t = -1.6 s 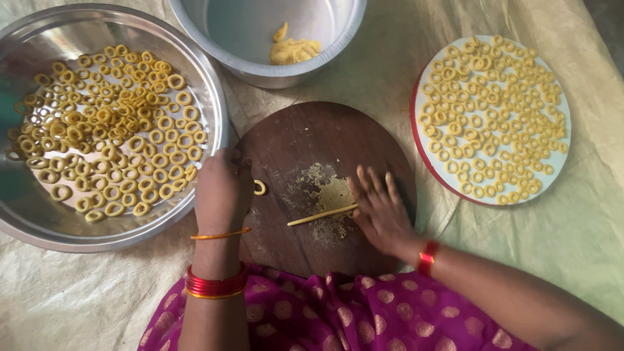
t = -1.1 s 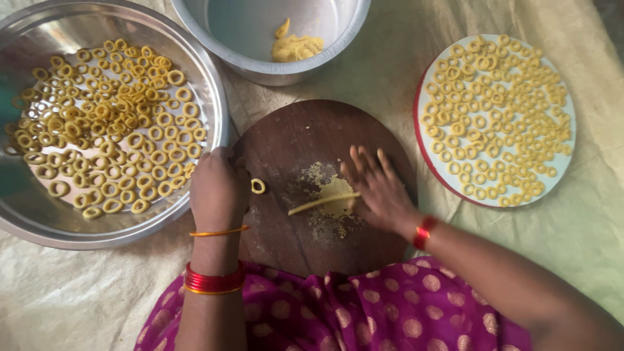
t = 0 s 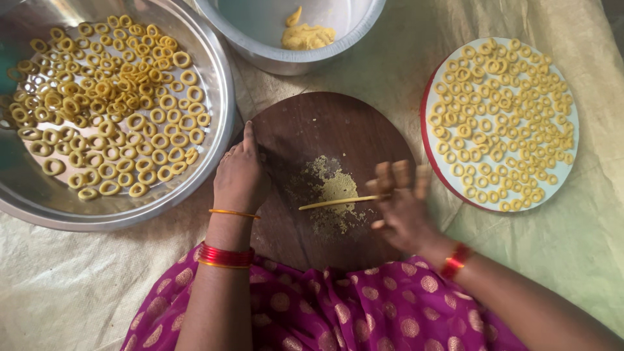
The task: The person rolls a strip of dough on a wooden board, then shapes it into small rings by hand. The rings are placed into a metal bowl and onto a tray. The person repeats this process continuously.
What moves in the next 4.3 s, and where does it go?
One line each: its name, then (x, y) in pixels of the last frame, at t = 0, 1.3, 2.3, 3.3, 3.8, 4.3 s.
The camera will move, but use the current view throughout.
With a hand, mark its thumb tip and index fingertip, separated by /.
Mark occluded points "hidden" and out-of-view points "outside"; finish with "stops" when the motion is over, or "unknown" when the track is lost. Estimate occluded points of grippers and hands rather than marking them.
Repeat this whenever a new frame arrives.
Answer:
yellow dough strip: (343, 201) (361, 186) (340, 200) (343, 181) (347, 179) (344, 174)
left hand: (252, 164)/(244, 122) (301, 201)/(304, 197) (292, 196)/(291, 192) (325, 189)/(325, 186) (322, 194)/(324, 194) (326, 176)/(333, 179)
right hand: (376, 226)/(372, 181) (405, 183)/(406, 174) (383, 197)/(379, 185) (349, 190)/(344, 180) (351, 185)/(348, 171) (344, 185)/(341, 172)

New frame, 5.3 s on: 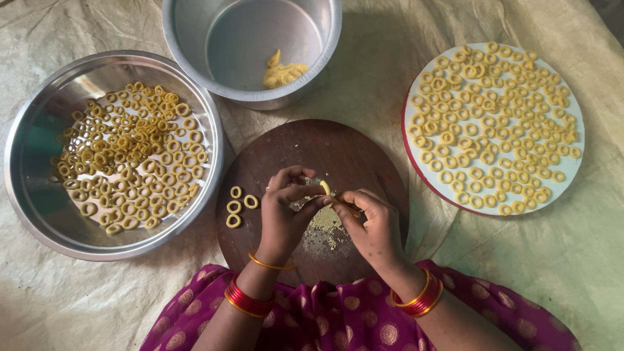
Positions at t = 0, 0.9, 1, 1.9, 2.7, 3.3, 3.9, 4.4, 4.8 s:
yellow dough strip: (336, 200) (340, 201) (340, 201) (351, 204) (351, 196) (358, 195) (361, 191) (360, 199) (334, 202)
small yellow dough ring: hidden hidden hidden (329, 195) (332, 201) (335, 206) (254, 178) (262, 186) (262, 185)
left hand: (328, 201)/(324, 189) (330, 205)/(332, 194) (329, 204)/(332, 196) (323, 201)/(329, 197) (327, 210)/(333, 206) (328, 214)/(333, 207) (255, 186)/(253, 182) (254, 194)/(257, 184) (335, 203)/(316, 181)
right hand: (337, 205)/(337, 199) (338, 206)/(336, 199) (338, 206)/(334, 200) (358, 190)/(350, 184) (341, 203)/(346, 186) (347, 207)/(351, 190) (356, 191)/(358, 178) (361, 184)/(356, 180) (381, 184)/(336, 186)

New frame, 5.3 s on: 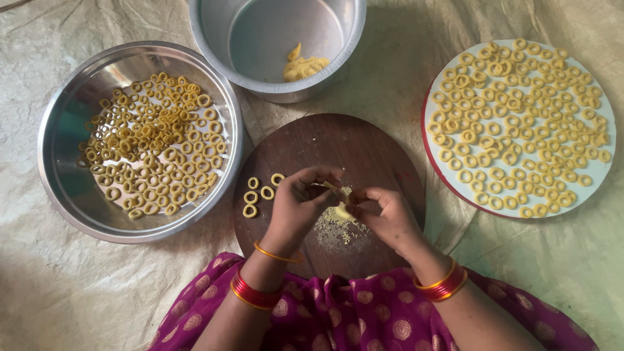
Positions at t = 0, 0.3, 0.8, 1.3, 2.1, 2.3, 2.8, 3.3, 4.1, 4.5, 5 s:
yellow dough strip: (341, 198) (357, 187) (365, 190) (366, 190) (364, 192) (362, 190) (358, 191) (362, 194) (377, 196) (371, 200) (369, 202)
left hand: (336, 191)/(339, 173) (328, 188)/(335, 186) (350, 214)/(360, 216) (349, 211)/(352, 215) (335, 195)/(337, 196) (337, 190)/(343, 188) (345, 192)/(346, 183) (347, 195)/(347, 184) (343, 201)/(347, 198) (344, 199)/(351, 198) (335, 191)/(347, 198)
right hand: (347, 210)/(345, 201) (370, 191)/(366, 185) (376, 188)/(373, 180) (378, 186)/(375, 178) (365, 198)/(361, 186) (363, 198)/(359, 185) (359, 196)/(360, 189) (358, 198)/(355, 194) (375, 184)/(370, 180) (369, 189)/(364, 187) (366, 194)/(361, 189)

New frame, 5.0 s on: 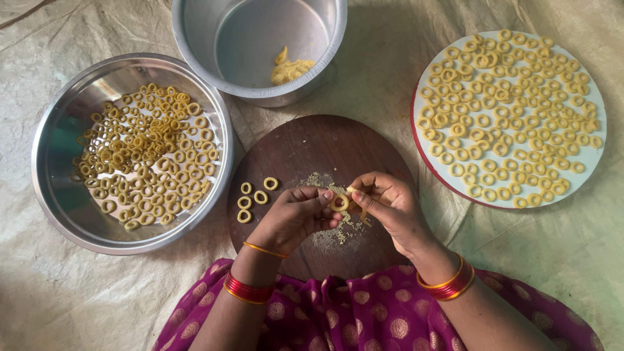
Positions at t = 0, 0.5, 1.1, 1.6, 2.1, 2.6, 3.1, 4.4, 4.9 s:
yellow dough strip: (361, 203) (366, 195) (365, 195) (356, 209) (347, 193) (358, 189) (360, 186) (347, 191) (355, 193)
small yellow dough ring: (339, 203) (259, 174) stops
left hand: (327, 193)/(339, 199) (262, 178)/(257, 176) (256, 179)/(258, 169) (345, 194)/(334, 176) (326, 191)/(329, 180) (345, 212)/(349, 214) (345, 210)/(350, 211) (342, 197)/(340, 183) (341, 192)/(341, 181)
right hand: (357, 195)/(353, 190) (363, 187)/(356, 182) (362, 187)/(356, 183) (378, 176)/(347, 188) (357, 198)/(353, 192) (363, 191)/(359, 181) (369, 186)/(363, 173) (352, 195)/(355, 188) (352, 197)/(349, 193)

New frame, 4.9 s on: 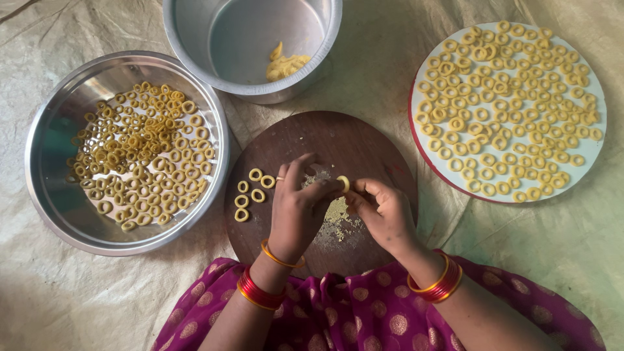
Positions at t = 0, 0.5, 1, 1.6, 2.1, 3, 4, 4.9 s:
yellow dough strip: (351, 191) (363, 185) (360, 180) (361, 181) (363, 185) (335, 191) (346, 186) (347, 188)
small yellow dough ring: hidden (334, 179) (332, 187) (334, 191) (267, 171) (270, 204) stops
left hand: (336, 191)/(336, 180) (325, 183)/(333, 179) (334, 194)/(335, 194) (334, 196)/(336, 196) (265, 174)/(262, 174) (334, 194)/(321, 179) (324, 192)/(335, 190) (332, 200)/(335, 199)
right hand: (348, 196)/(345, 192) (367, 178)/(359, 173) (354, 187)/(352, 174) (355, 188)/(356, 178) (358, 185)/(359, 176) (374, 177)/(333, 183) (357, 191)/(354, 180) (358, 191)/(355, 180)

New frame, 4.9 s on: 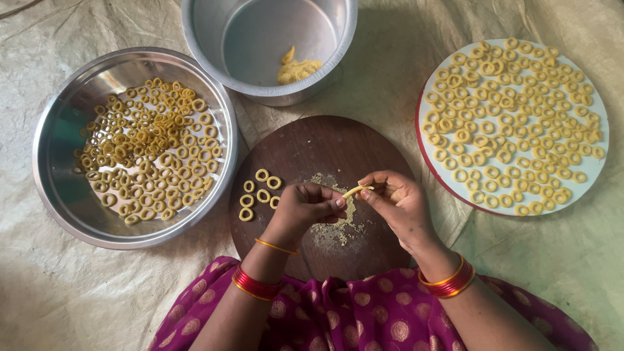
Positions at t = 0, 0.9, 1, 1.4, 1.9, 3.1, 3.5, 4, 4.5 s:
left hand: (340, 201)/(342, 200) (341, 200)/(348, 203) (343, 203)/(348, 207) (344, 202)/(349, 209) (344, 204)/(348, 209) (345, 197)/(347, 190) stops
right hand: (366, 194)/(363, 183) (367, 193)/(364, 182) (368, 193)/(364, 182) (369, 191)/(366, 180) (370, 191)/(368, 180) (357, 199)/(359, 191) (360, 199)/(365, 176) (366, 194)/(367, 169) (371, 186)/(363, 177)

